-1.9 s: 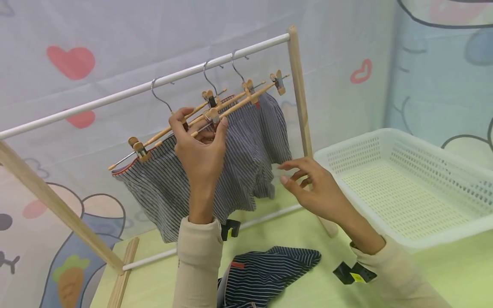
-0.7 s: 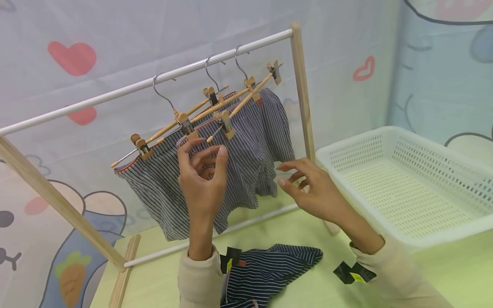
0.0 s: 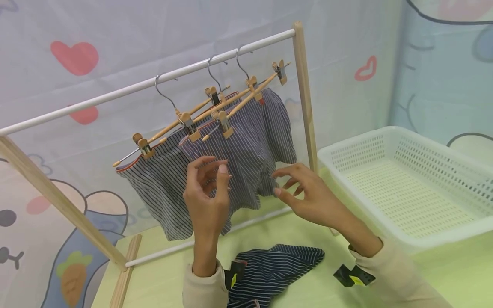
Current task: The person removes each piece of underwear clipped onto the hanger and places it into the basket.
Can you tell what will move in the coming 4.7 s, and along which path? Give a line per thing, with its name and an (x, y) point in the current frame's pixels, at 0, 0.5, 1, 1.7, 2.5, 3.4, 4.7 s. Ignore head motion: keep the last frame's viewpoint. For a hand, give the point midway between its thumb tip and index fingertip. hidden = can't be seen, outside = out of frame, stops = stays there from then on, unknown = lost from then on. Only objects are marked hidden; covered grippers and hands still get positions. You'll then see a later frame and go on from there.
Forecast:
navy striped underwear: (271, 270) (271, 270) (271, 270) (271, 270) (271, 270) (253, 276) (250, 278)
left hand: (229, 162) (230, 168) (227, 170) (225, 169) (226, 169) (236, 172) (236, 173)
right hand: (279, 182) (274, 188) (268, 199) (257, 214) (251, 236) (254, 254) (255, 258)

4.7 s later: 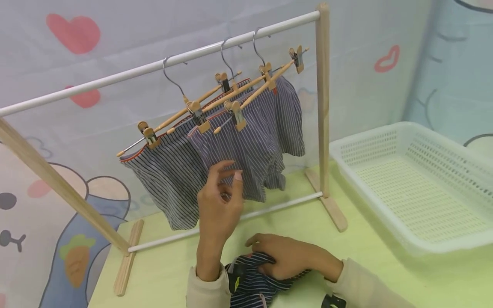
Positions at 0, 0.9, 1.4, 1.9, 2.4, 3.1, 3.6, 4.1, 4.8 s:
navy striped underwear: (260, 279) (271, 233) (278, 217) (294, 198) (326, 175) (369, 157) (387, 154) (398, 150) (425, 156)
left hand: (245, 168) (240, 167) (239, 166) (234, 166) (233, 165) (226, 165) (220, 165) stops
right hand: (260, 252) (272, 200) (289, 184) (310, 164) (348, 145) (402, 135) (423, 127) (426, 124) (439, 128)

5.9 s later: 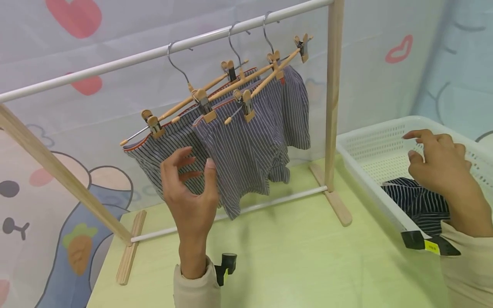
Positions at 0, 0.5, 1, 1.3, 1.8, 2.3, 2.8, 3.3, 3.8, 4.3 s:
left hand: (211, 155) (212, 154) (209, 144) (204, 136) (201, 126) (209, 114) (212, 109) (219, 105) (225, 107) (225, 102)
right hand: (403, 144) (376, 150) (363, 154) (358, 155) (356, 156) (356, 157) (354, 158) stops

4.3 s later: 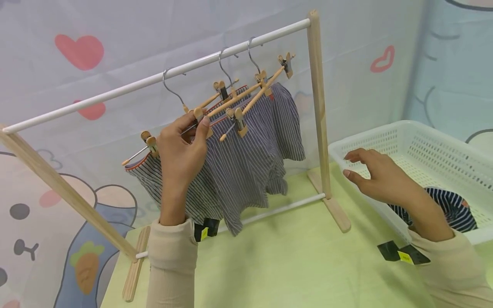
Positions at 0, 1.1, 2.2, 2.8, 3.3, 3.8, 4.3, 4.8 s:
purple-grey striped underwear: (250, 151) (248, 144) (247, 141) (244, 147) (245, 157) (246, 171) (251, 184) (253, 187)
wooden clip hanger: (234, 99) (230, 94) (221, 95) (220, 106) (223, 120) (229, 134) (237, 148) (239, 153)
left hand: (217, 118) (212, 115) (204, 123) (204, 133) (206, 147) (210, 160) (217, 171) (219, 176)
right hand: (343, 165) (327, 167) (318, 162) stops

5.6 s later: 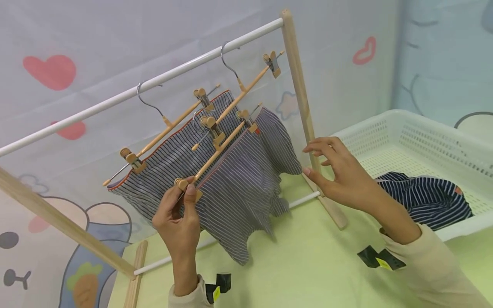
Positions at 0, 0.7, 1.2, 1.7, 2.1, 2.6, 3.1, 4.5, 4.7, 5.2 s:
purple-grey striped underwear: (243, 181) (241, 192) (240, 204) (246, 209) (248, 213) (255, 215) (260, 218) (266, 221) stops
wooden clip hanger: (219, 151) (218, 159) (227, 170) (241, 176) (248, 180) (253, 183) (256, 185) (260, 188) stops
left hand: (204, 181) (204, 186) (208, 190) (215, 193) (220, 196) (221, 199) (221, 198) (219, 194) stops

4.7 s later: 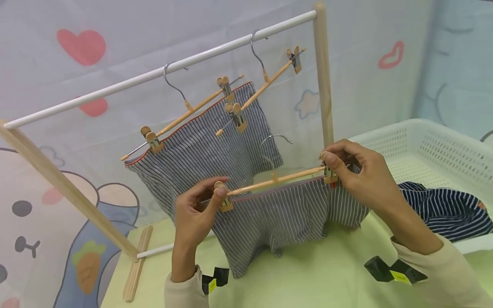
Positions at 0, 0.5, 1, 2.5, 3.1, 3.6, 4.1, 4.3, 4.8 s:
purple-grey striped underwear: (280, 215) (281, 214) (280, 214) (277, 242) (276, 243) (276, 243) (275, 246) (275, 248) (277, 267)

